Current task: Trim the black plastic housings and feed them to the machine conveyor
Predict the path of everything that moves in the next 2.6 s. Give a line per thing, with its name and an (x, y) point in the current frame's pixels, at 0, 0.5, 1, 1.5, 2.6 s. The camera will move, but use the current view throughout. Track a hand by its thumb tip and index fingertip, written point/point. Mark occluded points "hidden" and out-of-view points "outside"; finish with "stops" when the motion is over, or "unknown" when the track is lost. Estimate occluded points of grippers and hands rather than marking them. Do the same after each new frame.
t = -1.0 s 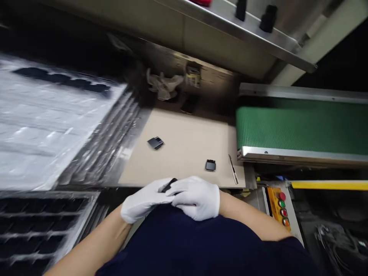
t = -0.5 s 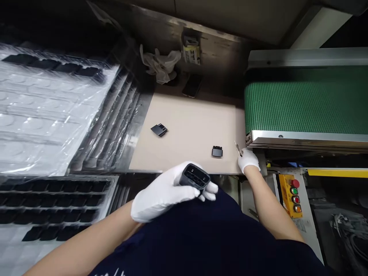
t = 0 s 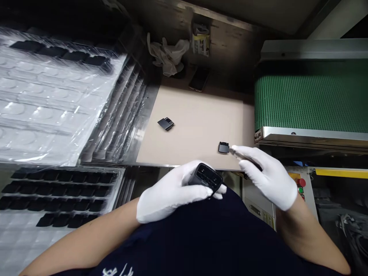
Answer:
black plastic housing: (207, 179) (198, 178) (194, 172) (193, 167) (195, 170)
slim metal trimming knife: (244, 157) (209, 174) hidden hidden (241, 139)
left hand: (214, 191)/(216, 182) (210, 191)/(211, 179) (206, 182)/(206, 173) (204, 177)/(204, 168) (203, 187)/(205, 163)
right hand: (241, 163)/(232, 151) (216, 175)/(221, 177) (211, 178)/(205, 159) (213, 171)/(200, 148) (243, 147)/(239, 138)

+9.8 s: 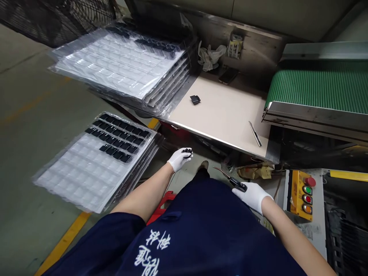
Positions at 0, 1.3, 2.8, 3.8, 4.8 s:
black plastic housing: (187, 153) (187, 153) (191, 157) (229, 166) (231, 172)
black air blow gun with bent nozzle: (236, 182) (232, 178) (233, 178) (269, 175) (261, 178)
left hand: (190, 150)/(191, 150) (190, 150)/(190, 148) (195, 158)/(194, 153) (231, 167)/(239, 167) (235, 174)/(239, 164)
right hand: (234, 190)/(238, 194) (229, 185)/(233, 189) (232, 185)/(235, 189) (248, 176)/(245, 173) (241, 177)/(238, 176)

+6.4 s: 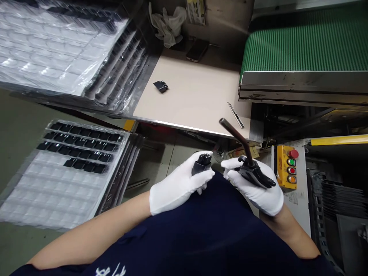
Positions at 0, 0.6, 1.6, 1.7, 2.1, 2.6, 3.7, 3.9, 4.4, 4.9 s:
black plastic housing: (202, 164) (206, 168) (205, 167) (204, 164) (201, 170) (200, 173) (183, 152) (189, 162) (182, 165) (167, 177)
black air blow gun with bent nozzle: (252, 169) (229, 176) (226, 174) (233, 167) (237, 180) (252, 172) (248, 170) (254, 168) (253, 167) (246, 172)
left hand: (216, 171)/(213, 155) (214, 173)/(215, 159) (206, 171)/(205, 149) (208, 171)/(205, 150) (213, 178)/(216, 167) (212, 185)/(211, 184) (191, 158)/(194, 153) (198, 173)/(208, 164) (185, 176)/(209, 167) (163, 181)/(195, 169)
right hand: (228, 172)/(224, 167) (213, 179)/(203, 170) (214, 179)/(205, 158) (218, 175)/(211, 159) (217, 192)/(207, 176) (229, 178)/(225, 163) (238, 175)/(236, 170) (235, 172)/(232, 164) (232, 171)/(229, 162) (229, 179)/(224, 170)

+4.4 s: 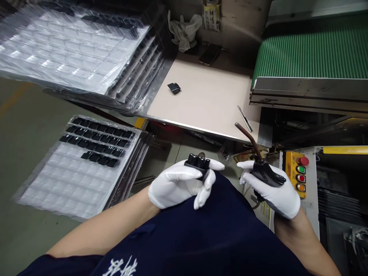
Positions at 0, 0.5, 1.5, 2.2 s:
black plastic housing: (197, 164) (183, 175) (109, 148) (80, 146)
black air blow gun with bent nozzle: (264, 171) (256, 176) (174, 150) (167, 148)
left hand: (200, 174)/(222, 168) (180, 178)/(209, 169) (112, 151)/(145, 145) (98, 149)/(108, 141)
right hand: (243, 174)/(239, 164) (239, 181)/(234, 172) (153, 161)/(147, 143) (150, 162)/(138, 140)

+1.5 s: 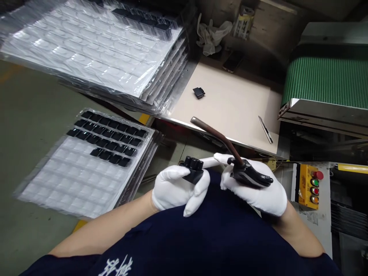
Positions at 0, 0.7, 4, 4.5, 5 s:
black plastic housing: (192, 169) (185, 172) (86, 149) stops
black plastic housing: (199, 93) (199, 93) (201, 92) (205, 136) (202, 151)
black air blow gun with bent nozzle: (246, 172) (236, 169) hidden (251, 185) (249, 179)
left hand: (187, 170)/(216, 165) (178, 169)/(197, 165) (205, 92)/(200, 91) (210, 136)/(209, 134) (207, 151)/(206, 149)
right hand: (223, 181)/(213, 162) (221, 183)/(206, 159) unknown

